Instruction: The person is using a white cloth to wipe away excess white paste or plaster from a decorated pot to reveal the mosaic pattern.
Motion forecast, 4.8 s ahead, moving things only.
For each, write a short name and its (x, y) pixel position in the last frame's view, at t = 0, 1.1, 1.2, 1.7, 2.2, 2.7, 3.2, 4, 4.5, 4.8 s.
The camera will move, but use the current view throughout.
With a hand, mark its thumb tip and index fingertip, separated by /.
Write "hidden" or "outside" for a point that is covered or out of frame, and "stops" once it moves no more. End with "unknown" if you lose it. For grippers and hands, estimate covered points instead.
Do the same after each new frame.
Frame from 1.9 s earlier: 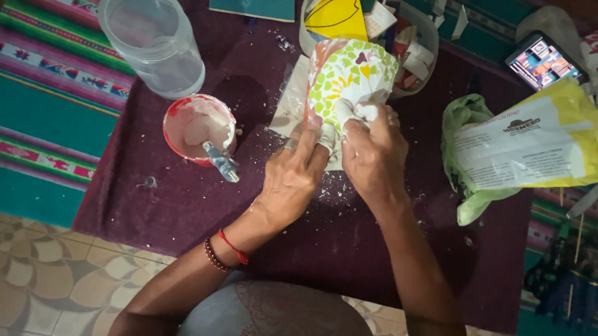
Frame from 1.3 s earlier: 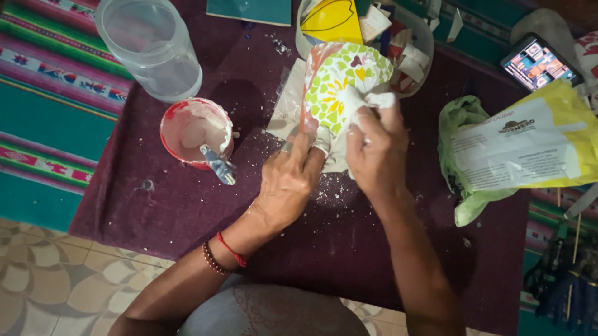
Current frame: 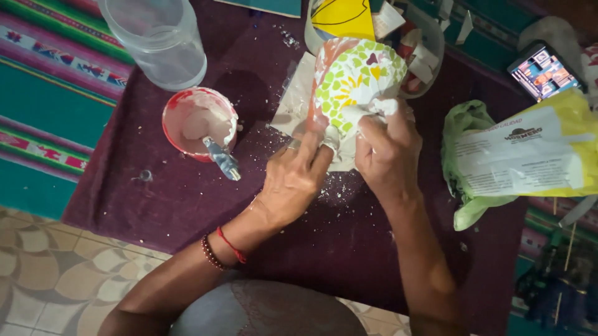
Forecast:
small white cloth: (370, 111) (342, 170) stops
left hand: (322, 147)/(325, 151) (326, 152)/(326, 152) (331, 152)/(327, 154) stops
right hand: (369, 120)/(359, 124) (351, 116)/(341, 105) (355, 112)/(347, 101) (363, 117)/(353, 110) (370, 102)/(358, 94) (360, 112)/(349, 101) (363, 113)/(351, 107) (365, 108)/(354, 96) (360, 120)/(346, 111) (366, 99)/(349, 87)

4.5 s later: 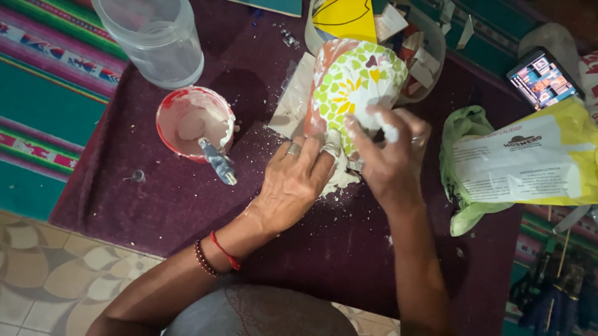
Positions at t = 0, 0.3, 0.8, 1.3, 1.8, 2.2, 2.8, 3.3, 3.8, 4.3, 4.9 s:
left hand: (329, 159)/(324, 160) (330, 159)/(323, 160) (328, 160)/(321, 163) (328, 157)/(323, 162) (328, 158)/(323, 159) (322, 155)/(324, 159) (321, 157)/(322, 157) (318, 155)/(321, 160) stops
right hand: (359, 126)/(346, 116) (367, 105)/(349, 92) (373, 115)/(357, 102) (381, 127)/(365, 117) (403, 113)/(385, 112) (397, 98)/(391, 53) (406, 86)/(390, 52) (377, 124)/(359, 99) (367, 90)/(351, 61) (364, 111)/(344, 88) (368, 90)/(355, 73)

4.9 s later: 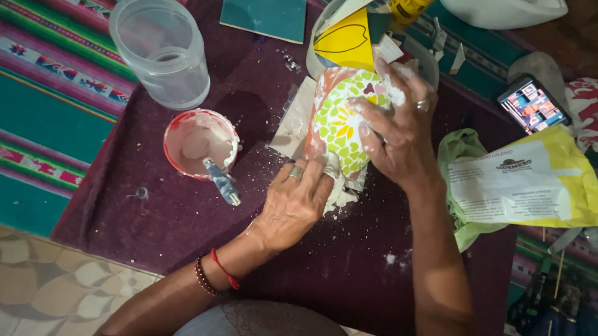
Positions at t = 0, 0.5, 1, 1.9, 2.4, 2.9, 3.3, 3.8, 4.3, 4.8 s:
mosaic-decorated terracotta pot: (347, 118) (347, 119) (349, 117) (350, 118) (349, 118) (355, 119) (361, 118) (362, 121) (361, 123) (377, 123)
left hand: (317, 180)/(327, 172) (319, 179)/(329, 173) (319, 180)/(330, 171) (318, 176)/(326, 175) (315, 182)/(329, 172) (319, 179)/(328, 178) (324, 175)/(328, 176) (327, 177)/(334, 162) (327, 178)/(337, 160) (375, 140)/(358, 136)
right hand: (368, 116)/(356, 100) (373, 116)/(362, 98) (362, 134)/(347, 110) (349, 142)/(339, 129) (358, 126)/(343, 109) (385, 150)/(360, 123) (363, 194)/(343, 158) (389, 144)/(375, 112) (398, 138)/(378, 100) (387, 165)/(372, 127)

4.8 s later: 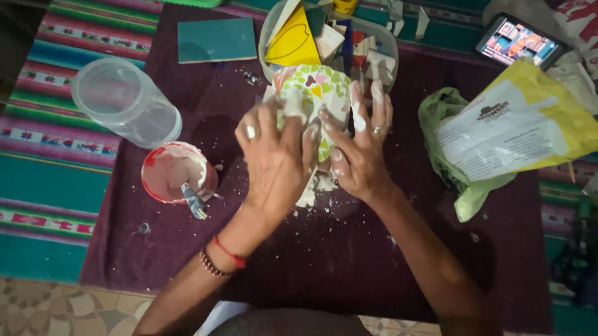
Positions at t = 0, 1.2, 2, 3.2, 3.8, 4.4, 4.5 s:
left hand: (309, 127)/(297, 128) (341, 144)/(334, 89) (330, 141)/(330, 97) (332, 144)/(332, 99) (332, 142)/(331, 99) (299, 166)/(299, 123) (299, 166)/(298, 124)
right hand: (336, 147)/(316, 115) (340, 152)/(344, 102) (346, 113)/(336, 79) (351, 141)/(351, 109) (342, 170)/(345, 138) (335, 177)/(342, 143) (331, 186)/(338, 152)

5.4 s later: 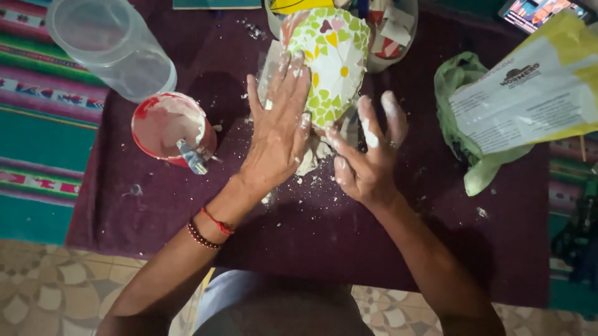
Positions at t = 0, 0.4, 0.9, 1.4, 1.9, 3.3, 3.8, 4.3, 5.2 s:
mosaic-decorated terracotta pot: (324, 67) (321, 67) (323, 68) (321, 67) (319, 67) (314, 65) (312, 67) (319, 68) (321, 67)
left hand: (306, 119)/(304, 73) (306, 122)/(303, 75) (306, 121)/(304, 74) (304, 122)/(300, 76) (303, 123)/(301, 72) (298, 118)/(300, 71) (311, 132)/(260, 70) (324, 128)/(290, 74) (325, 132)/(300, 72)
right hand: (341, 159)/(327, 131) (333, 130)/(327, 96) (350, 132)/(333, 108) (360, 132)/(340, 110) (343, 103)/(328, 80) (331, 148)/(313, 113) (323, 142)/(305, 122) (320, 145)/(303, 107) (338, 164)/(323, 132)

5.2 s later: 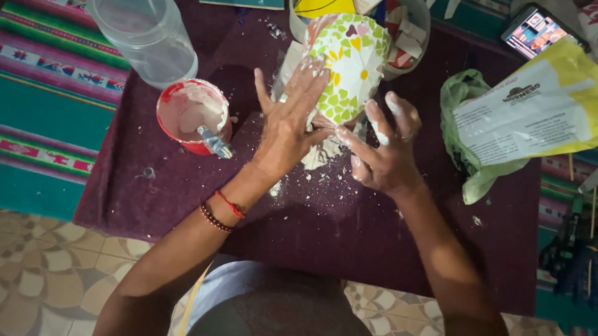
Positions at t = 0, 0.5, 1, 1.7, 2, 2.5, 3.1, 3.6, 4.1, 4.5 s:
right hand: (355, 160)/(341, 130) (346, 149)/(329, 127) (359, 138)/(363, 103) (354, 128)/(352, 84) (359, 112)/(350, 82) (368, 114)/(365, 79) (371, 103)/(365, 71) (385, 86)/(375, 52) (397, 58)/(387, 18) (380, 92)/(397, 50)

